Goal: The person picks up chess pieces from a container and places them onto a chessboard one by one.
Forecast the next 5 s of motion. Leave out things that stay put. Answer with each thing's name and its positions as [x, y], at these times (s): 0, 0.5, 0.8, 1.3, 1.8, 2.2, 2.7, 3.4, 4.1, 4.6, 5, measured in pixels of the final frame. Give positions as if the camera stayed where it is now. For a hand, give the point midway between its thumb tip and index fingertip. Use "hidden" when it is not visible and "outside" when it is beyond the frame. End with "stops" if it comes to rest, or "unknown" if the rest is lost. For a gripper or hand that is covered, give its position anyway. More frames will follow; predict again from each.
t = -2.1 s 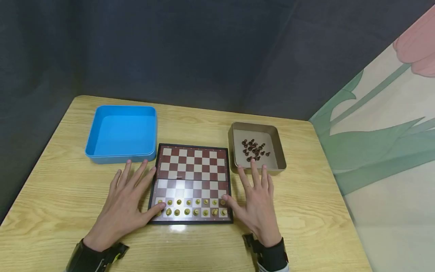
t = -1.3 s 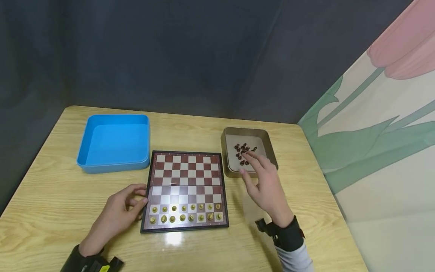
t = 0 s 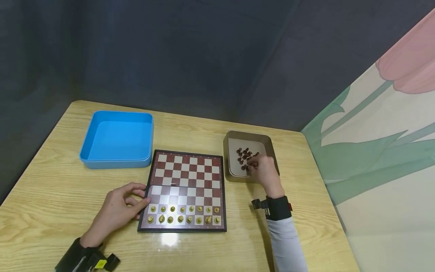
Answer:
dark brown chess rook: hidden [250, 163] [248, 157] [228, 150] [218, 158] [216, 161] stops
right hand: [254, 165] [255, 165] [254, 158] [236, 149] [224, 155] [221, 159] [220, 161] [219, 161] [259, 163] stops

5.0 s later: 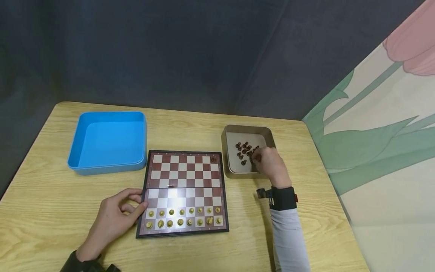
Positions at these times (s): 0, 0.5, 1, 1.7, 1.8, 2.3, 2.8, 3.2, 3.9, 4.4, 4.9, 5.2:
dark brown chess pawn: [253, 157] [251, 155] [245, 152] [231, 156] [229, 157] [222, 160] [215, 165] stops
right hand: [259, 160] [258, 156] [253, 153] [238, 156] [236, 156] [228, 160] [221, 164] stops

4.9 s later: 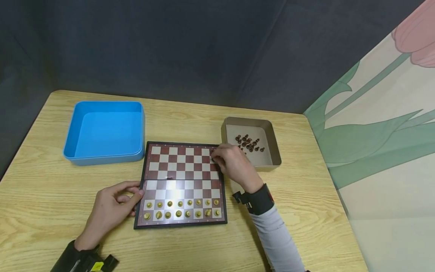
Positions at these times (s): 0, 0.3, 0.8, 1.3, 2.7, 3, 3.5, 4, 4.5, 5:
right hand: [218, 158] [218, 158] [221, 155] [234, 148] [251, 144] stops

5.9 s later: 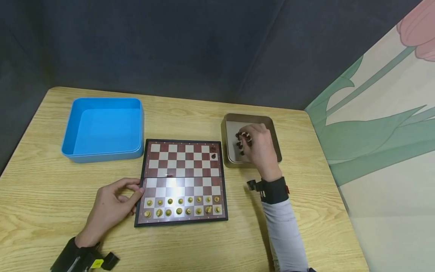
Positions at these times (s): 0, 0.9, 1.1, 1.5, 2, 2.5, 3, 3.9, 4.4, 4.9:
dark brown chess knight: [239, 136] [216, 143] [211, 144] [206, 146] stops
right hand: [245, 134] [218, 143] [215, 144] [212, 146] [211, 147] [210, 148] [211, 148] [211, 148] [225, 138] [247, 133]

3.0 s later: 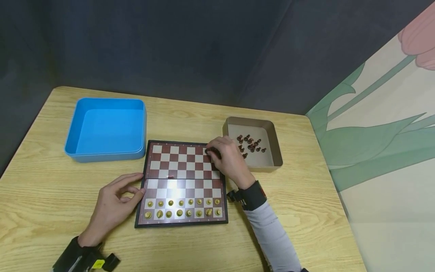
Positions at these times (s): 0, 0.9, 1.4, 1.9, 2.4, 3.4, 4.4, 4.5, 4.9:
dark brown chess pawn: hidden hidden hidden hidden [242, 149] [243, 144] [223, 144] [221, 145] [212, 151]
right hand: [212, 151] [212, 151] [226, 141] [248, 136] [248, 148] [249, 145] [229, 145] [226, 146] [219, 150]

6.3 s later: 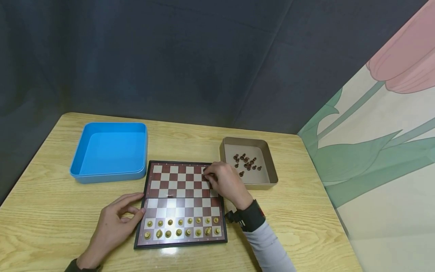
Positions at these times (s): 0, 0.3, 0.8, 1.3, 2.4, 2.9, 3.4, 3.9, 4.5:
right hand: [210, 176] [209, 176] [209, 176] [210, 176] [231, 163] [244, 159] [247, 169] [248, 173] [247, 174]

